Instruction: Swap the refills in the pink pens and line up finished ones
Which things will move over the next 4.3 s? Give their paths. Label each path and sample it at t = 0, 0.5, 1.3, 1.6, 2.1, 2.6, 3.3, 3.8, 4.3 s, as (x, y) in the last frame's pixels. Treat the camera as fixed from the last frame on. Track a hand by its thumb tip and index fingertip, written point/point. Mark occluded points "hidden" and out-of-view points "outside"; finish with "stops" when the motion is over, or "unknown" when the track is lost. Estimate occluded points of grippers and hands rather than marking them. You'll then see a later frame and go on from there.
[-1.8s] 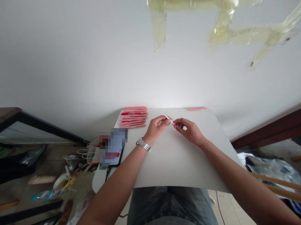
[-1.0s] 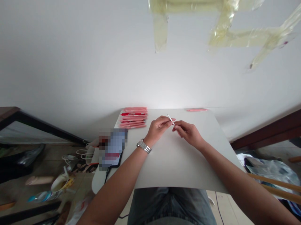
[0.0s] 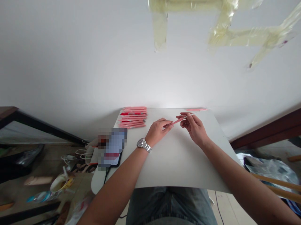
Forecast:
white pen refill: (188, 116) (187, 117) (188, 115) (188, 116) (188, 116) (187, 117) (192, 113) (195, 112) (195, 111)
right hand: (188, 114)/(181, 114) (188, 115)/(180, 115) (189, 114)/(183, 116) (189, 113)/(184, 117) (188, 115)/(182, 118) (184, 118)/(179, 118) (188, 115)/(183, 116) (191, 113)/(185, 115) (191, 113)/(185, 114)

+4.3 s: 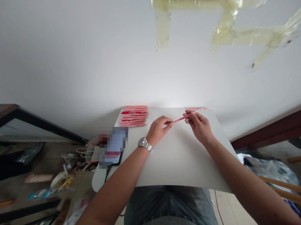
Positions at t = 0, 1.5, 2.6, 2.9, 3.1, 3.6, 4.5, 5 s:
white pen refill: (197, 111) (192, 111) (189, 115) (190, 115) (190, 115) (189, 115) (193, 112) (185, 116)
left hand: (172, 123)/(173, 123) (171, 123)/(173, 122) (176, 126)/(177, 125) (174, 125)/(176, 125) (174, 125)/(175, 125) (174, 125)/(176, 124) (177, 127)/(177, 123) (176, 127)/(177, 128)
right hand: (193, 113)/(186, 113) (187, 116)/(182, 116) (191, 115)/(183, 113) (189, 116)/(182, 116) (188, 116)/(182, 117) (188, 116)/(182, 117) (188, 115)/(183, 118) (183, 119)/(178, 121)

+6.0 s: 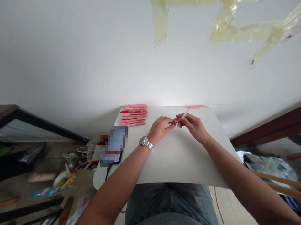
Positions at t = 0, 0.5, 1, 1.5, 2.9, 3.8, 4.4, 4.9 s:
pink pen barrel: (178, 121) (182, 117) (182, 118) (183, 121) (188, 123) stops
white pen refill: (184, 115) (197, 107) (196, 107) (194, 106) (187, 108) (186, 108) (185, 108) (187, 107)
left hand: (175, 125)/(176, 123) (170, 156)/(168, 140) (170, 150)/(169, 148) (174, 131)/(174, 131) (156, 118)/(157, 117) (157, 119)/(157, 118) (158, 119)/(158, 119) (163, 117)/(162, 115)
right hand: (182, 117)/(177, 118) (190, 112)/(184, 112) (189, 112)/(184, 112) (190, 112)/(183, 113) (189, 113)/(183, 117) (187, 114)/(182, 117) (186, 114)/(181, 118) (188, 113)/(183, 116)

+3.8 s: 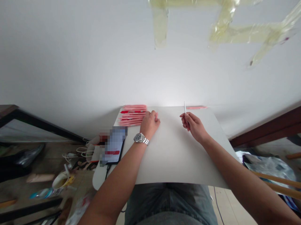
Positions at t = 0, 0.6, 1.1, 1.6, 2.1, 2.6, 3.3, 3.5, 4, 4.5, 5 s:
pink pen barrel: (187, 124) (186, 123) (187, 124) (184, 122) (182, 124) (183, 120) (183, 118) stops
white pen refill: (185, 109) (185, 109) (187, 107) (180, 114) (168, 117) (163, 116) stops
left hand: (157, 119)/(157, 118) (158, 120)/(158, 119) (163, 117)/(162, 116) (174, 121)/(174, 119) (167, 115)/(169, 115) (163, 113)/(164, 115) stops
right hand: (186, 114)/(181, 118) (185, 114)/(181, 118) (187, 113)/(182, 117) (182, 118)/(179, 121) (178, 124)/(172, 121) (183, 117)/(183, 113) (184, 116)/(187, 116) (183, 116)/(186, 117) (183, 116)/(186, 117) (184, 116)/(187, 116) (185, 115)/(188, 114)

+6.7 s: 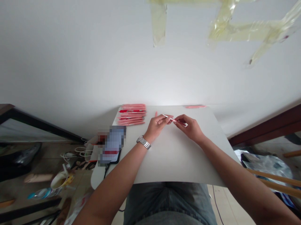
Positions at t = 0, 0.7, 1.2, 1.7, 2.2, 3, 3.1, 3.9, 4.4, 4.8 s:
white pen refill: (169, 118) (169, 119) (169, 118) (171, 119) (176, 115) (175, 115) (175, 116) (172, 118) stops
left hand: (170, 119)/(173, 118) (171, 120)/(174, 120) (172, 120)/(174, 119) (173, 121)/(174, 120) (160, 120)/(160, 117) (158, 117)/(158, 120) (158, 117)/(158, 120) (159, 114)/(159, 114) (161, 112)/(161, 112) (164, 115)/(163, 113)
right hand: (175, 123)/(176, 122) (174, 124)/(175, 122) (175, 123)/(174, 122) (176, 122)/(175, 122) (180, 118)/(180, 119) (179, 119)/(179, 120) (179, 119)/(179, 120) (178, 121)/(177, 122) stops

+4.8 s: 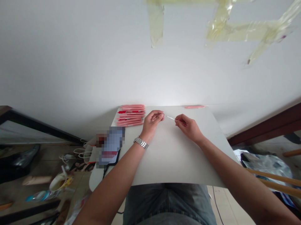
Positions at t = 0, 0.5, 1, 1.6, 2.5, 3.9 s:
left hand: (163, 115)/(162, 113) (166, 117)/(166, 116) (169, 120)/(167, 115) (156, 116)/(158, 114) (159, 117)/(158, 110) (167, 118)/(164, 116)

